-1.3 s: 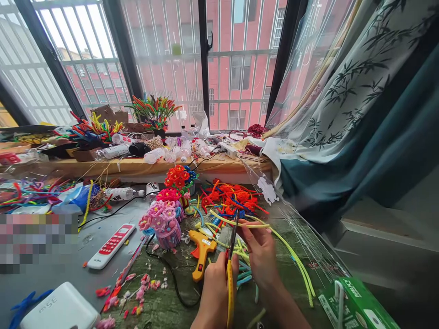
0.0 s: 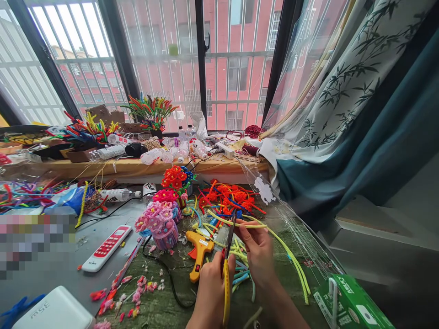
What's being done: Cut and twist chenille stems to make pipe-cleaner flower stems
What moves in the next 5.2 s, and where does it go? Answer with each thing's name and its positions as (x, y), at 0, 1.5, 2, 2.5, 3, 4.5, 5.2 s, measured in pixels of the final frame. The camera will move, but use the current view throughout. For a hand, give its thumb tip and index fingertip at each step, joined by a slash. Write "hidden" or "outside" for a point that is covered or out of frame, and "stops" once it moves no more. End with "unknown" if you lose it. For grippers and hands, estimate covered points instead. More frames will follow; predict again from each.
red and yellow handled scissors: (227, 254) (225, 257) (226, 255) (222, 256) (202, 253) stops
short yellow chenille stem: (248, 226) (250, 227) (250, 227) (252, 225) (229, 257) (225, 257) (222, 258)
left hand: (231, 255)/(229, 270) (228, 256)/(224, 277) (229, 258)/(225, 277) (225, 256)/(221, 275) (205, 247)/(208, 273) (208, 247)/(211, 272) (209, 246)/(211, 271)
right hand: (242, 227)/(241, 227) (243, 228)/(241, 229) (242, 229)/(241, 229) (243, 226)/(241, 227) (232, 268)/(232, 278) (228, 265)/(227, 269) (223, 265)/(225, 270)

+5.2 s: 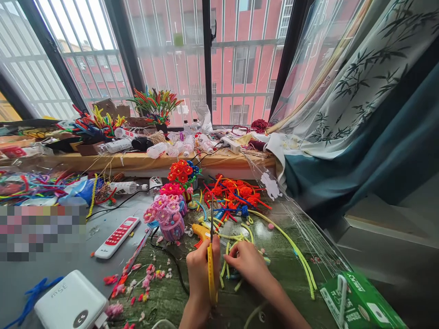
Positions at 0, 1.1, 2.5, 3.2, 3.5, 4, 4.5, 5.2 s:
red and yellow handled scissors: (211, 244) (212, 245) (214, 245) (207, 241) (207, 240) (215, 243) (214, 241) (211, 228)
short yellow chenille stem: (227, 250) (227, 251) (237, 246) (235, 243) (232, 244) (234, 241) (235, 243) (230, 234)
left hand: (215, 238)/(217, 263) (216, 241)/(219, 263) (218, 240)/(220, 263) (231, 243)/(225, 249) (229, 244)/(222, 251) (234, 248)/(226, 255) (233, 249)/(225, 255) (231, 233)/(223, 240)
right hand: (228, 257)/(230, 262) (229, 257)/(230, 261) (231, 251)/(238, 258) (230, 248)/(232, 252) (226, 247)/(230, 254) (230, 239)/(238, 248) (231, 236)/(236, 245) (239, 227)/(234, 234)

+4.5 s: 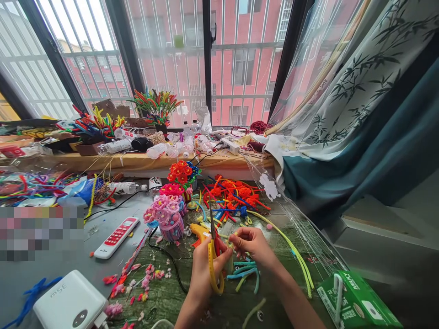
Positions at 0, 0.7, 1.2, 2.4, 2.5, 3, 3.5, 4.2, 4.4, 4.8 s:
red and yellow handled scissors: (213, 241) (211, 228) hidden (201, 224) (200, 225) (194, 226) (194, 226) (197, 225) (198, 225) (205, 226)
short yellow chenille stem: (234, 243) (230, 234) (248, 218) (250, 233) (250, 233) stops
short yellow-green chenille piece: hidden (217, 272) (217, 272) (217, 272) (217, 272) (217, 272) (224, 260) hidden hidden hidden
left hand: (232, 248)/(224, 254) (231, 233)/(222, 240) unknown
right hand: (230, 236)/(235, 245) (238, 227)/(233, 234) (244, 228)/(246, 239) (257, 234)/(254, 237) (255, 234)/(254, 237) (250, 231)/(250, 236) (233, 276)/(230, 279) (264, 247)/(263, 254) (258, 253)/(258, 255) (267, 256)/(265, 258)

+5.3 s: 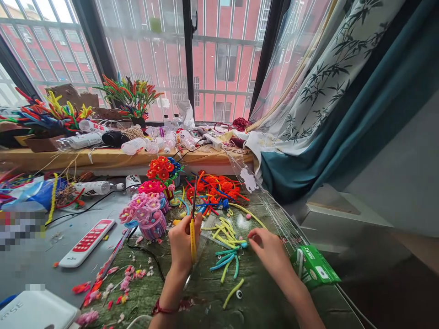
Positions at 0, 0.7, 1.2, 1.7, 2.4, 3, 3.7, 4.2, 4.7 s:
bunch of short teal chenille pieces: (225, 258) (223, 260) (221, 259) (233, 228) (222, 207) (216, 196) (224, 218) (229, 238) (229, 238)
right hand: (254, 242)/(249, 242) (230, 255)/(224, 254) (228, 261)/(225, 260) (232, 234)/(232, 235) unknown

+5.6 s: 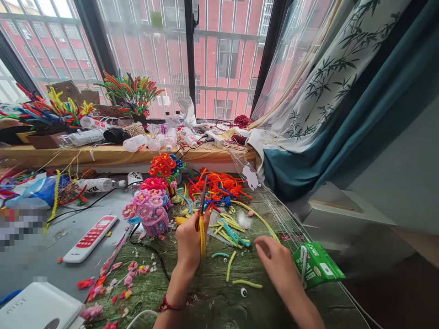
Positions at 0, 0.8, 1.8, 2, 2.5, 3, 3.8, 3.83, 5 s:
red and yellow handled scissors: (202, 217) (202, 217) (204, 216) (206, 217) (213, 242) (226, 258) (222, 257) stops
long yellow-green chenille stem: (272, 231) (264, 210) (228, 220) (238, 220) (250, 208) (254, 210) (239, 222) (239, 222) (219, 220)
long yellow-green chenille stem: (272, 240) (257, 231) (252, 215) stops
left hand: (207, 214)/(203, 232) (206, 215)/(204, 231) (214, 215)/(209, 230) (215, 216)/(210, 229) (210, 249)/(206, 255) (222, 264)/(220, 263) (204, 239)/(203, 238) (204, 237)/(203, 238) (214, 200)/(216, 219)
right hand: (258, 246)/(254, 247) (265, 211)/(263, 216) (225, 216)/(228, 221) (232, 212)/(234, 217) (243, 206)/(245, 212) (245, 207)/(248, 216) (230, 216)/(235, 225) (230, 216)/(235, 225) (219, 228)/(223, 235)

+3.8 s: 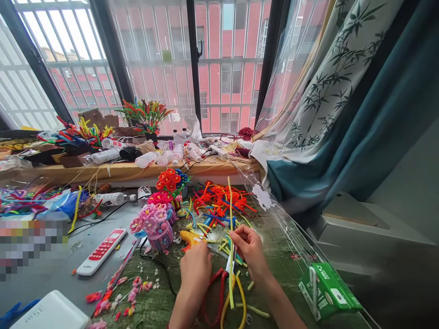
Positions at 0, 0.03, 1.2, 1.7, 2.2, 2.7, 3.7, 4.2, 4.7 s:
long yellow-green chenille stem: (232, 239) (232, 239) (218, 241) (215, 244) (210, 246) (213, 245) (215, 244) stops
left hand: (207, 255)/(206, 254) (208, 253)/(206, 254) (214, 215)/(217, 235) (213, 215)/(218, 228) (205, 213)/(210, 227) (211, 217)/(217, 231) (213, 214)/(216, 232) (214, 217)/(220, 230) (213, 217)/(219, 225)
right hand: (230, 231)/(237, 241) (231, 231)/(237, 241) (219, 244)/(225, 252) (217, 249)/(223, 256) (212, 263)/(217, 266) (215, 254)/(215, 265) (214, 252)/(220, 264) stops

